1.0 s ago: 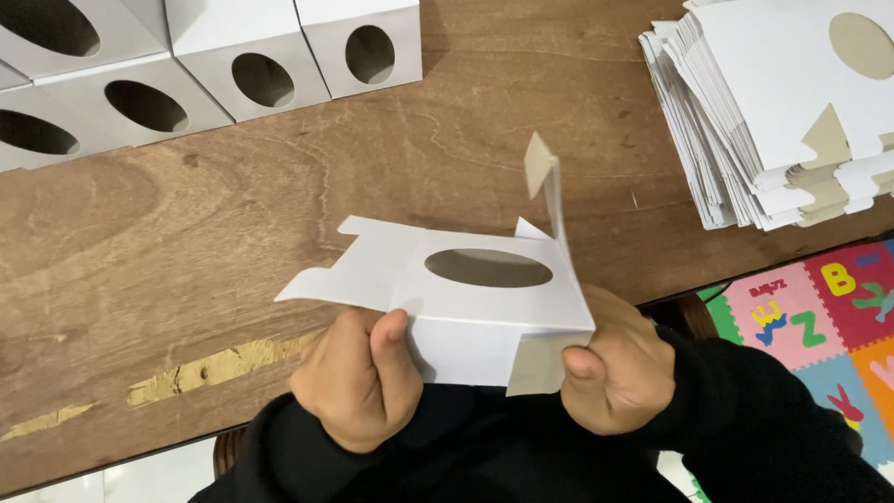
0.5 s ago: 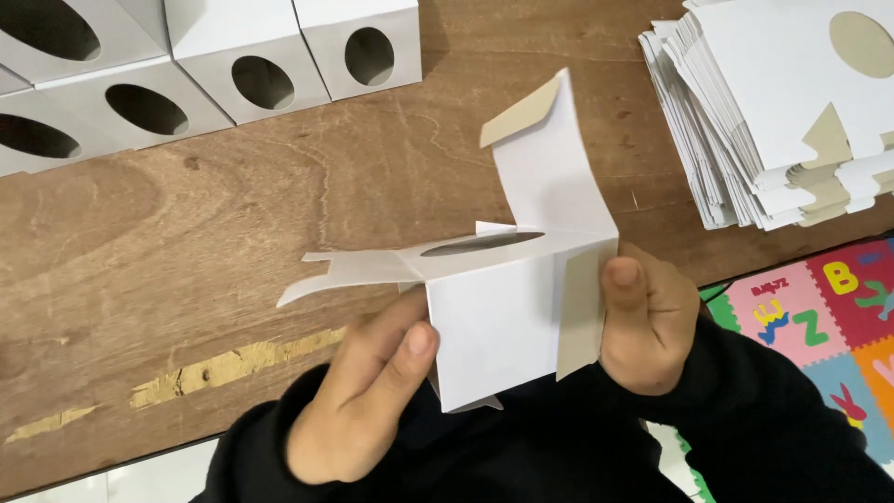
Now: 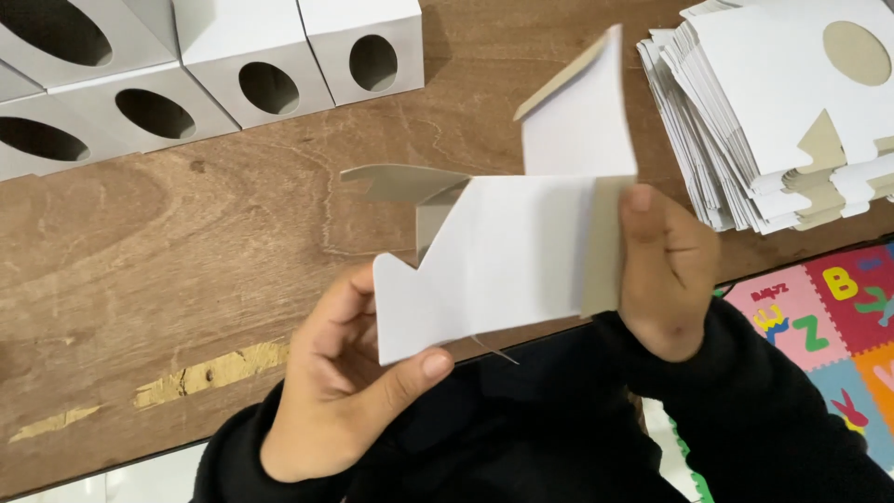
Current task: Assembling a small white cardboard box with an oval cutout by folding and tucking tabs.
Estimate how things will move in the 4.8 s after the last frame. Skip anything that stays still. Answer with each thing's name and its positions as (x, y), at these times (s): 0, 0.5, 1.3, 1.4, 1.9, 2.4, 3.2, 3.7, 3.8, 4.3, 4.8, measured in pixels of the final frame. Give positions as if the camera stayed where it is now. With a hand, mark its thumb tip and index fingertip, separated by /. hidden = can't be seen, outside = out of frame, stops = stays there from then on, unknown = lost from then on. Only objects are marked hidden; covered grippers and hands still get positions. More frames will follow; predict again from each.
white cardboard box with oval cutout: (514, 251) (453, 290) (479, 273) (476, 272) (472, 281) (469, 280) (459, 302) (464, 298) (468, 298) (485, 284) (500, 295)
left hand: (441, 357)/(417, 274) (507, 358)/(498, 298) (480, 367)/(480, 307) (479, 360)/(479, 298) (456, 328)/(454, 290) (469, 344)/(453, 344) (449, 352)/(451, 385) (437, 348)/(446, 378) (449, 348)/(445, 375) (435, 332)/(420, 353) (483, 347)/(455, 373)
right hand: (643, 197)/(614, 258) (528, 287)/(529, 237) (547, 328)/(543, 294) (551, 325)/(541, 292) (529, 300)/(519, 285) (486, 339)/(500, 323) (520, 338)/(511, 350) (549, 321)/(533, 346) (534, 324)/(534, 346) (567, 312)/(538, 328) (534, 343)/(517, 363)

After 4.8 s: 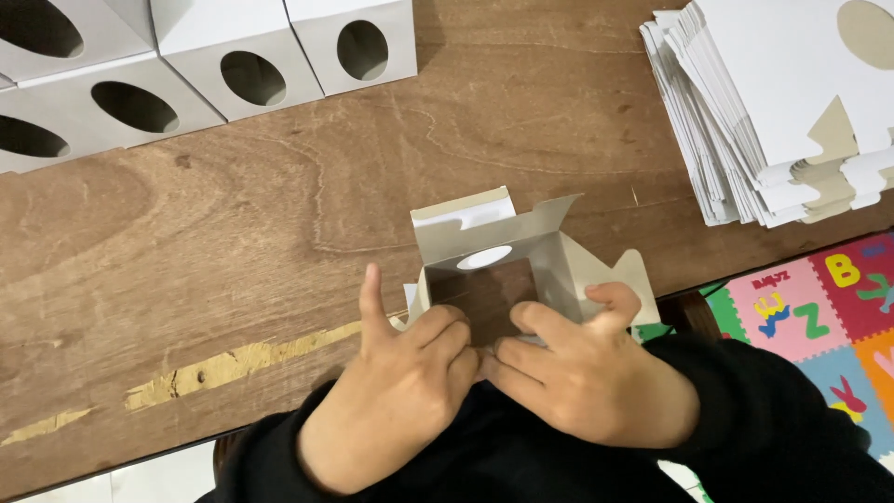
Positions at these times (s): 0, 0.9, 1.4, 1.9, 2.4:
white cardboard box with oval cutout: (496, 293) (483, 293) (475, 273) (475, 276) (467, 290)
left hand: (478, 347)/(450, 374) (479, 351)/(467, 356) (441, 329)/(456, 319) (432, 346)/(470, 305) (458, 358)/(476, 270)
right hand: (530, 342)/(513, 363) (564, 331)/(534, 338) (562, 297)/(536, 311) (570, 313)/(529, 324) (582, 330)/(559, 364)

